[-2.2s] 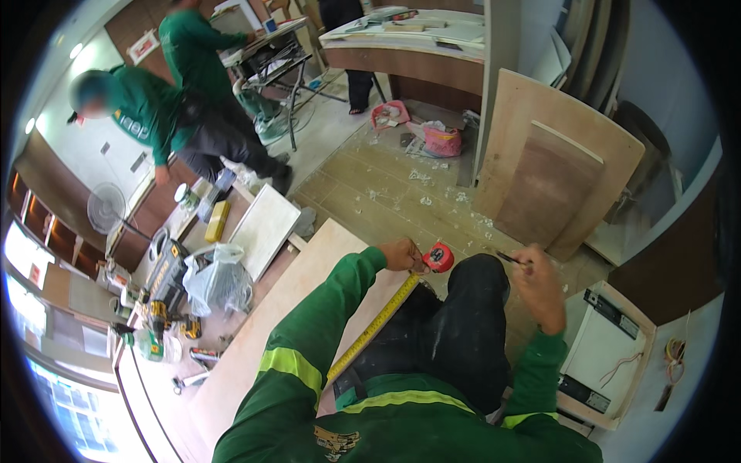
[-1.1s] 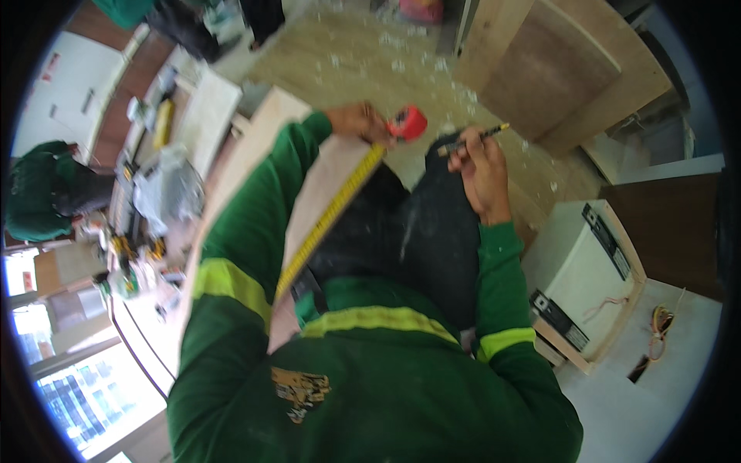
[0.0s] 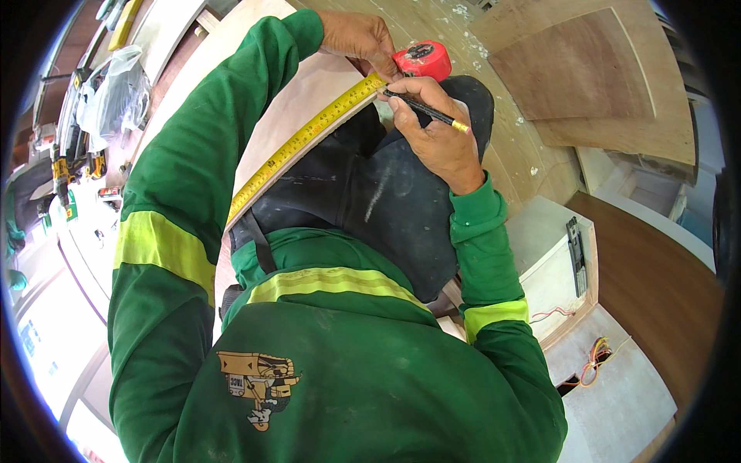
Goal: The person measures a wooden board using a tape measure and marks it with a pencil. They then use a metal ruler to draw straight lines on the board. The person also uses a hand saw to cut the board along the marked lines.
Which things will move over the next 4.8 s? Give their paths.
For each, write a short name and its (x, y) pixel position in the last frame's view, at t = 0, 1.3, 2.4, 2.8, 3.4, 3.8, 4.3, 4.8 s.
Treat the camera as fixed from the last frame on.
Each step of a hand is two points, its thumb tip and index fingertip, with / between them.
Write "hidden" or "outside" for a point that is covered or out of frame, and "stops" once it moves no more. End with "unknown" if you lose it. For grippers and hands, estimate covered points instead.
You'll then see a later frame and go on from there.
black pencil with gold end: (426, 110) (423, 108) (421, 108) (418, 109) (412, 107) (411, 107) (412, 107) (488, 111)
left hand: (395, 81)/(387, 82) (394, 83)/(384, 86) (397, 84)/(384, 88) (394, 84)/(382, 87) (387, 82)/(379, 85) (387, 83)/(380, 85) (388, 84)/(380, 86) (382, 84)/(371, 83)
right hand: (394, 105)/(398, 91) (390, 106)/(397, 92) (390, 108)/(397, 95) (387, 110)/(392, 95) (385, 109)/(394, 91) (384, 109)/(394, 91) (388, 109)/(395, 93) (465, 94)/(457, 87)

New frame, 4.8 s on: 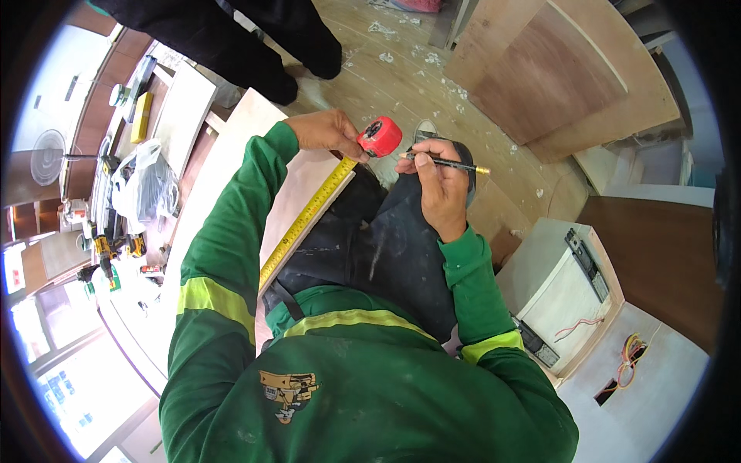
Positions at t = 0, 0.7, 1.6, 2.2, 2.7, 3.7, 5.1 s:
red tape measure: (380, 137) (378, 136) (352, 131) (380, 137) (404, 137) (263, 268) (227, 336)
black pencil with gold end: (446, 162) (451, 158) (426, 144) (433, 165) (426, 167) (271, 268) (437, 184)
left hand: (362, 161)/(354, 161) (359, 159)/(361, 158) (341, 148)/(341, 152) (356, 154)/(360, 154) (386, 156)/(387, 158) (258, 280)/(273, 281) (220, 315)/(233, 330)
right hand: (421, 155)/(415, 149) (429, 145)/(422, 133) (410, 144)/(404, 141) (412, 141)/(408, 128) (389, 165)/(404, 115) (267, 292)/(252, 254) (420, 167)/(425, 155)

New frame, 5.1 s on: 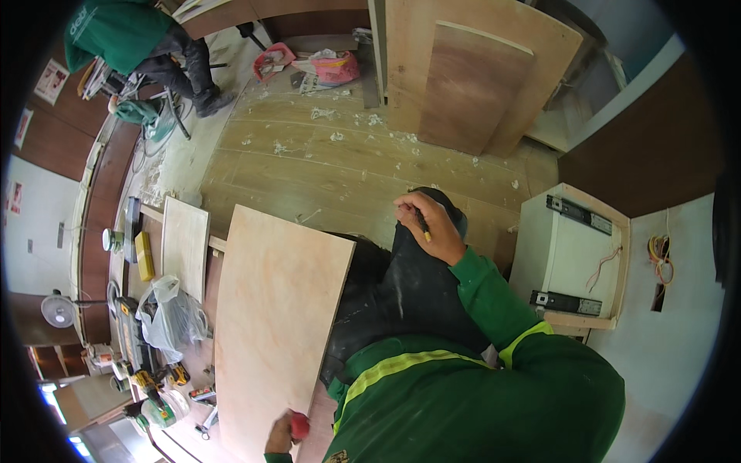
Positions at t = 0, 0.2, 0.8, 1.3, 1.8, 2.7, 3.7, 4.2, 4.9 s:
red tape measure: (298, 426) (269, 382) (292, 166) (268, 183) (274, 178) (243, 261) (206, 321) (244, 314) (300, 304)
black pencil with gold end: (421, 222) (415, 223) (369, 119) hidden hidden (397, 213) (407, 280) (419, 291) (409, 277)
long metal ruler: (368, 74) (368, 74) (368, 74) (358, 97) (351, 115) (315, 180) (332, 294) (340, 323) (359, 306)
left hand: (284, 410)/(302, 420) (246, 364)/(274, 370) (296, 144)/(290, 168) (260, 163)/(268, 199) (264, 161)/(279, 193) (226, 232)/(246, 243) (198, 303)/(205, 312) (237, 294)/(237, 283) (310, 285)/(310, 265)
right hand: (403, 216)/(402, 204) (396, 216)/(394, 209) (362, 124)/(374, 126) (367, 107)/(380, 108) (356, 121)/(365, 124) (382, 202)/(374, 209) (403, 270)/(373, 288) (408, 294)/(390, 310) (393, 283)/(379, 298)

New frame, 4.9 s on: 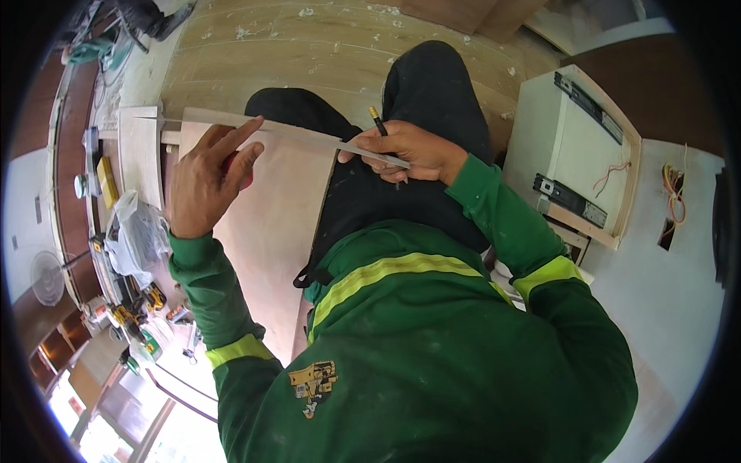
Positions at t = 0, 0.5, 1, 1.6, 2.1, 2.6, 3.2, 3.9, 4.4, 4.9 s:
red tape measure: (241, 174) (236, 148) (225, 139) (224, 138) (223, 138) (224, 131) (226, 143) (227, 137) stops
black pencil with gold end: (383, 133) (402, 153) (387, 162) (387, 156) (377, 164) (383, 151) hidden hidden hidden (381, 158)
left hand: (252, 146)/(252, 122) (247, 136)/(242, 123) (238, 128)/(234, 115) (240, 123)/(234, 113) (236, 130)/(231, 118) (239, 124)/(233, 110) (237, 132)/(232, 121) stops
right hand: (361, 139)/(345, 161) (401, 173)/(369, 139) (382, 168)/(368, 149) (377, 161)/(368, 145) (381, 173)/(364, 149) (377, 162)/(366, 145) stops

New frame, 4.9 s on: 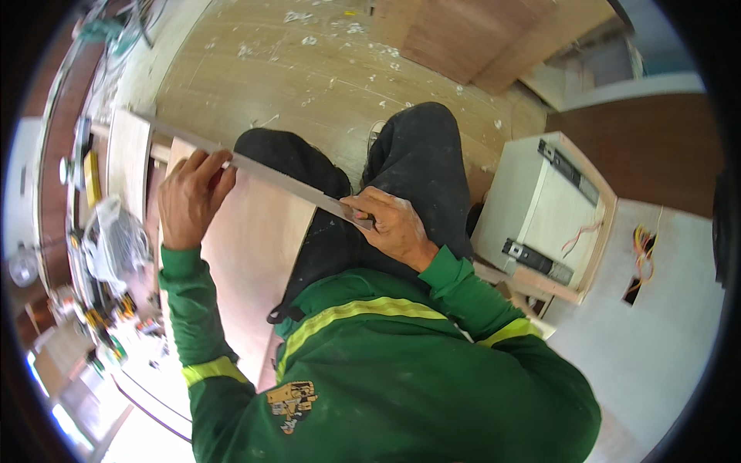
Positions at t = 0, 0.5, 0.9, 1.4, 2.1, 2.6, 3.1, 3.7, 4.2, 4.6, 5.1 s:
red tape measure: (217, 177) (214, 175) (214, 175) (218, 173) (227, 170) hidden hidden hidden (202, 172) (198, 244) (267, 296)
black pencil with gold end: (361, 215) (353, 215) (352, 216) hidden hidden (371, 232) (373, 233) (375, 235) hidden hidden hidden
long metal ruler: (264, 174) (262, 171) (262, 171) (267, 175) (257, 169) (258, 176) (261, 173) (264, 158) (406, 90) (384, 86) hidden
left hand: (229, 169)/(225, 157) (229, 169)/(225, 156) (228, 169)/(224, 156) (232, 166)/(228, 154) (241, 162)/(236, 153) (236, 166)/(232, 157) (234, 169)/(231, 160) (235, 149)/(229, 137) (163, 164)/(200, 152) (194, 251)/(202, 221) (247, 295)/(269, 289)
right hand: (359, 220)/(346, 202) (359, 221)/(341, 203) (351, 226)/(343, 203) (358, 216)/(347, 198) (359, 209)/(351, 193) (342, 209)/(320, 183) (349, 217)/(317, 186) (342, 193)/(330, 164) (460, 142)/(446, 121) (452, 121)/(457, 109) (274, 317)/(250, 286)

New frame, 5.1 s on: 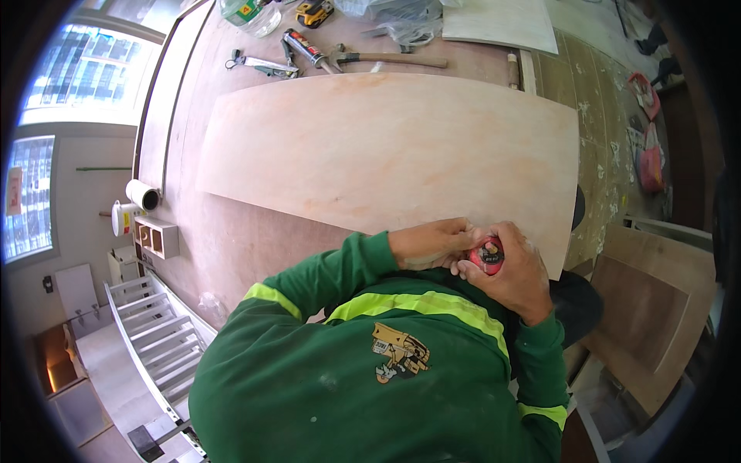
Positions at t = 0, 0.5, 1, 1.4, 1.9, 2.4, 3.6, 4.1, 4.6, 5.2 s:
red tape measure: (487, 255) (526, 269) (561, 297) (508, 282) (565, 278) (593, 281) (583, 275) stops
black pencil with gold end: hidden (536, 254) (555, 271) (490, 255) (565, 253) (597, 262) (573, 322) (568, 318) (566, 303) (570, 294)
left hand: (483, 231)/(483, 247) (346, 186)/(362, 195) (215, 187)/(224, 181) (218, 185)/(229, 179) (234, 178)/(225, 183) (568, 276)/(573, 257) (570, 274)/(555, 258) stops
right hand: (469, 267)/(492, 234) (527, 265)/(531, 252) (545, 279)/(555, 279) (479, 258)/(491, 263) (552, 260)/(561, 257) (581, 270)/(590, 271) (568, 311)/(566, 303) (566, 301)/(555, 293) (560, 288)/(558, 278) (559, 280)/(557, 270)

